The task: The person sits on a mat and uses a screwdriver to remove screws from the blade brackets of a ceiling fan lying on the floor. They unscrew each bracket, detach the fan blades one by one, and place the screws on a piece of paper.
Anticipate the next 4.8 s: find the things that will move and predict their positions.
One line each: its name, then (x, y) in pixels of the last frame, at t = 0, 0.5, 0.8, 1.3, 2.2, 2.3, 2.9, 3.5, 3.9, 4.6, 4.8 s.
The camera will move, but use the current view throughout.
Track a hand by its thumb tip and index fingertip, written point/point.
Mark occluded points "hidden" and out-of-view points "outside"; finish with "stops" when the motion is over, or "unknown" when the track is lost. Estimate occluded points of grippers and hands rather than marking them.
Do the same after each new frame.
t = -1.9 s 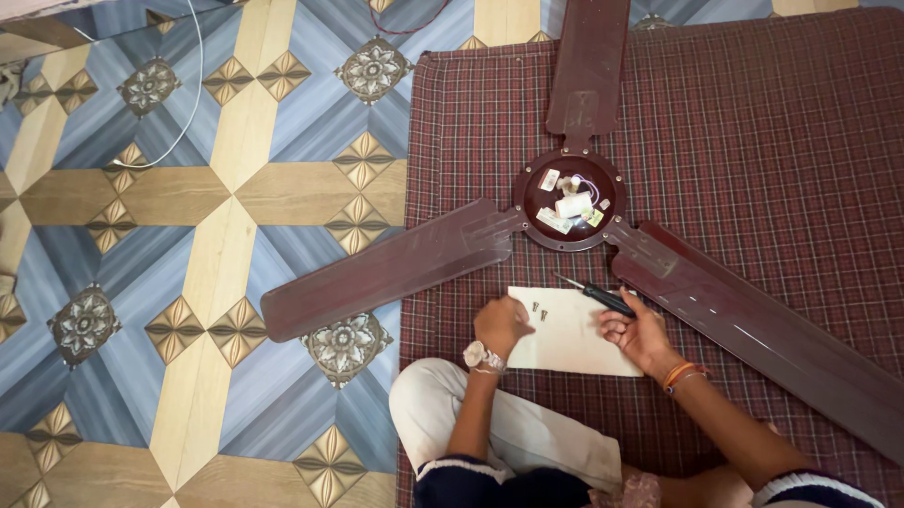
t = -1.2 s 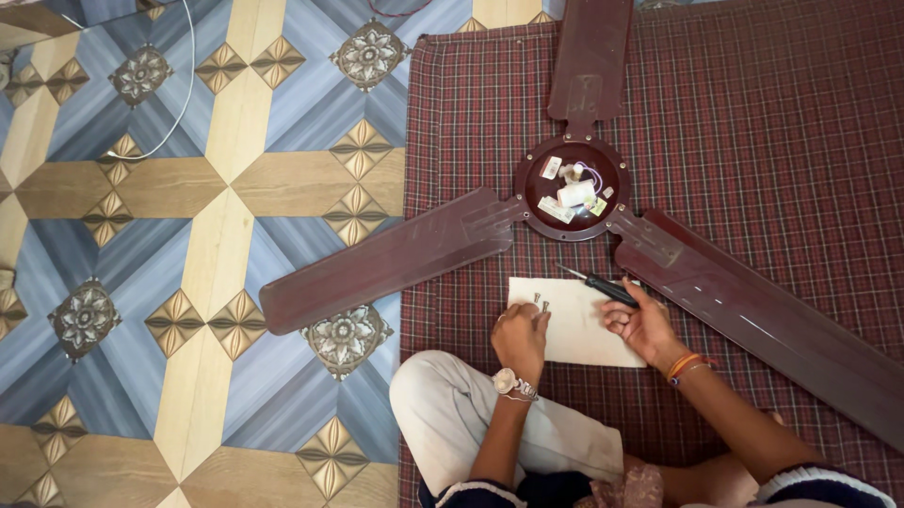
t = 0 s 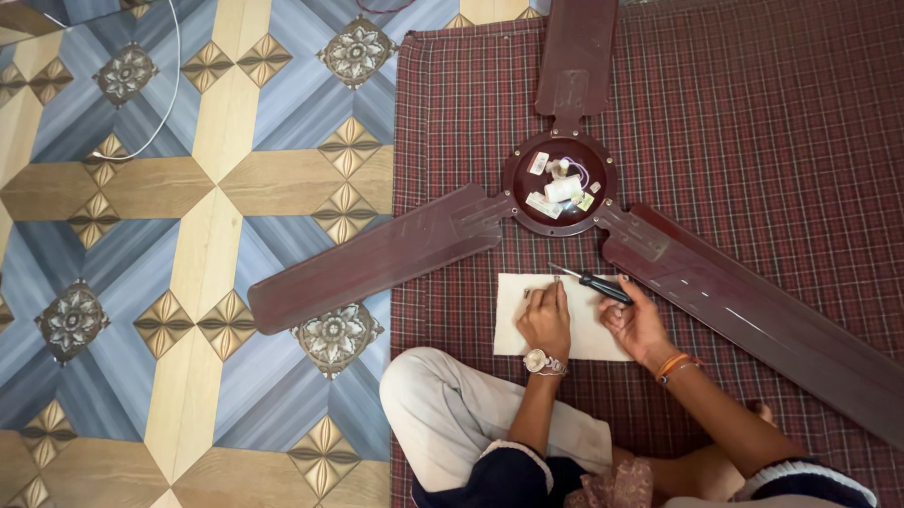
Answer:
black-handled screwdriver: (593, 282) (593, 281) (591, 285) (589, 283) (506, 172) (506, 172) (505, 172) (500, 170) (506, 172) hidden hidden
left hand: (560, 285)/(555, 285) (529, 293)/(519, 285) (526, 290)/(521, 286) (506, 282)/(490, 265) (491, 231)/(494, 198) (491, 231)/(494, 198) (489, 235)/(497, 196) (492, 229)/(496, 196) (494, 230)/(496, 199) (486, 242)/(495, 202) (483, 244)/(494, 201)
right hand: (625, 277)/(612, 299) (624, 278)/(609, 305) (622, 280)/(612, 301) (622, 269)/(603, 272) (523, 175)/(511, 162) (523, 173)/(511, 161) (521, 178)/(505, 163) (517, 177)/(509, 164) (504, 161)/(514, 147) (485, 178)/(500, 156) (510, 183)/(485, 160)

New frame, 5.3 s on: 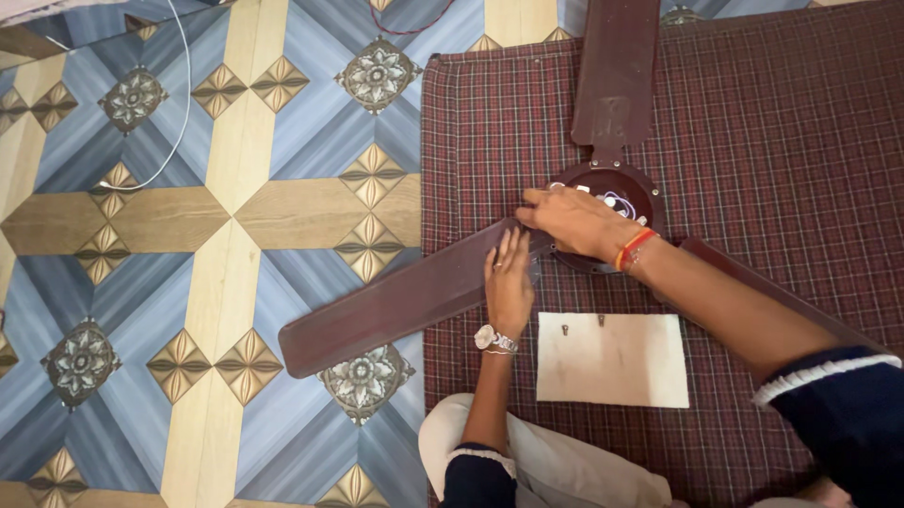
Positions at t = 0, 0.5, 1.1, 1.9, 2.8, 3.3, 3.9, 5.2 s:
left hand: (518, 274)/(523, 232) (542, 230)/(544, 221) (545, 226)/(533, 207) (542, 231)/(543, 216) (538, 231)/(539, 209) (537, 232)/(543, 223) (541, 229)/(546, 224) (545, 229)/(543, 208)
right hand: (559, 234)/(526, 216) (556, 238)/(524, 217) (554, 227)/(539, 187) (562, 236)/(526, 224) (539, 235)/(528, 193) (525, 223)/(533, 207) (534, 214)/(549, 207) (558, 220)/(544, 203)

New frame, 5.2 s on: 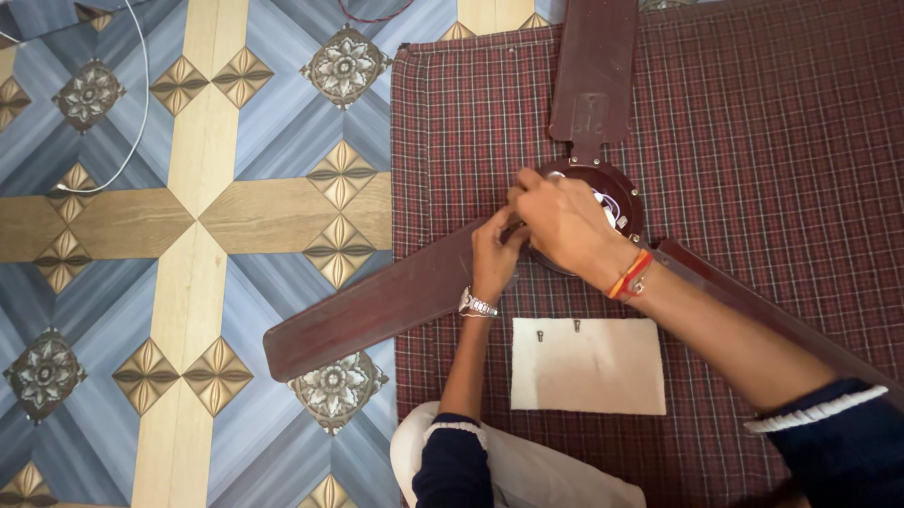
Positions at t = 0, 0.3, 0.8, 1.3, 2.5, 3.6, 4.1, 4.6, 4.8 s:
black-handled screwdriver: (514, 220) (511, 222) (515, 211) (509, 224) (515, 217) (623, 339) (620, 346) (617, 403) (622, 404)
left hand: (525, 225)/(523, 202) (521, 224)/(522, 207) (522, 222)/(521, 209) (525, 225)/(524, 212) (522, 230)/(525, 220) (532, 225)/(521, 227) (526, 330)/(526, 324) (529, 343)/(525, 337) (533, 342)/(527, 339)
right hand: (536, 222)/(520, 203) (525, 219)/(523, 194) (534, 218)/(537, 210) (525, 232)/(505, 219) (524, 228)/(519, 207) (666, 328)/(652, 329) (663, 346)/(651, 341) (637, 376)/(640, 364) (595, 367)/(593, 347)

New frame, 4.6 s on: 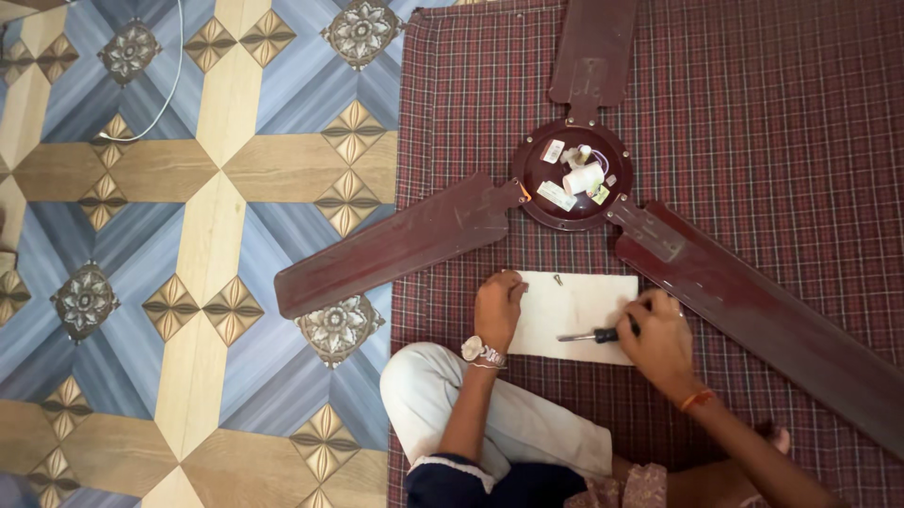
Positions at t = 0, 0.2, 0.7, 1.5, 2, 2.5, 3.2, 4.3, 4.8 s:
maroon fan blade: (397, 247) (397, 247) (397, 247) (395, 240) (394, 241) (394, 237) (392, 237) (372, 98) (444, 107)
small orange gasket strip: (524, 192) (524, 192) (524, 192) (524, 192) (524, 192) (525, 187) (540, 267) (524, 269) (524, 269)
left hand: (523, 284)/(519, 278) (527, 284)/(522, 281) (523, 284)/(524, 279) (465, 253)/(473, 242) (455, 238)/(452, 227) (452, 238)/(449, 225) (452, 236)/(453, 227) (383, 186)/(386, 178) (410, 177)/(403, 162)
right hand: (623, 317)/(627, 307) (582, 305)/(581, 287) (566, 283)/(568, 276) (558, 249)/(561, 240) (533, 207)/(535, 188) (533, 208)/(532, 201) (548, 292)/(550, 284) (550, 286)/(548, 276) (550, 298)/(547, 285)

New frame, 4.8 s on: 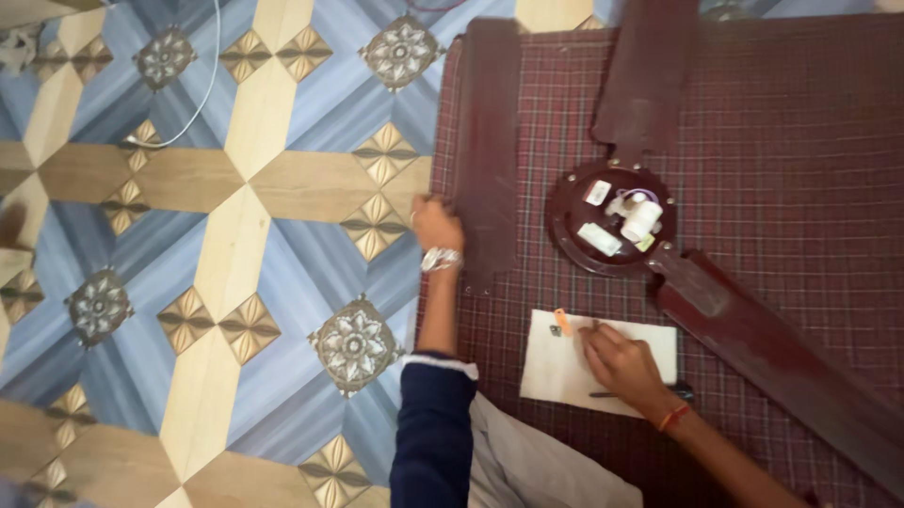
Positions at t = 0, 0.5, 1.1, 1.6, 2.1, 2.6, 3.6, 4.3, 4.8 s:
black-handled screwdriver: (655, 392) (629, 419) (733, 361) (752, 260) (726, 241) (722, 240) (727, 237) (705, 259) (704, 259)
left hand: (447, 216)/(442, 201) (478, 292)/(472, 275) (599, 332)/(594, 312) (637, 342)/(629, 306) (671, 351)/(681, 308) (675, 348)/(669, 288) stops
right hand: (588, 350)/(585, 337) (612, 412)/(614, 382) (720, 346)/(713, 326) (704, 253)/(731, 233) (685, 245)/(695, 226) (689, 249)/(700, 230) (692, 247)/(704, 219) (698, 262)/(687, 241) (672, 241)/(689, 233)

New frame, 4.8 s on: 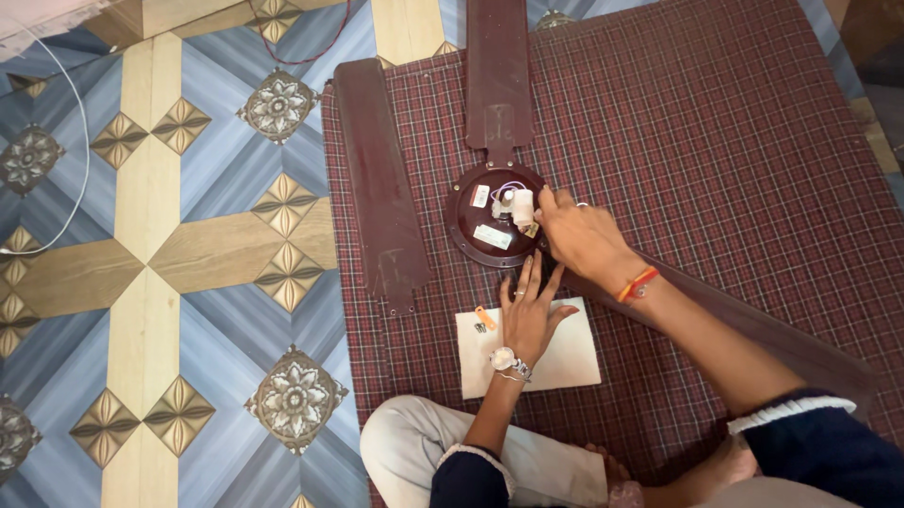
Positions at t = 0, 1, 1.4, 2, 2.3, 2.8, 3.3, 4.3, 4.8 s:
left hand: (578, 310)/(560, 263) (577, 308)/(562, 263) (572, 303)/(561, 263) (573, 303)/(562, 263) (573, 303)/(562, 262) (573, 303)/(562, 262) (572, 303)/(560, 264) (476, 268)/(467, 257) (483, 270)/(461, 256)
right hand: (541, 219)/(553, 209) (549, 240)/(546, 213) (557, 242)/(546, 212) (571, 237)/(563, 221) (577, 241)/(561, 221) (577, 250)/(560, 220) (582, 245)/(560, 217) (580, 238)/(546, 212) (578, 235)/(547, 213)

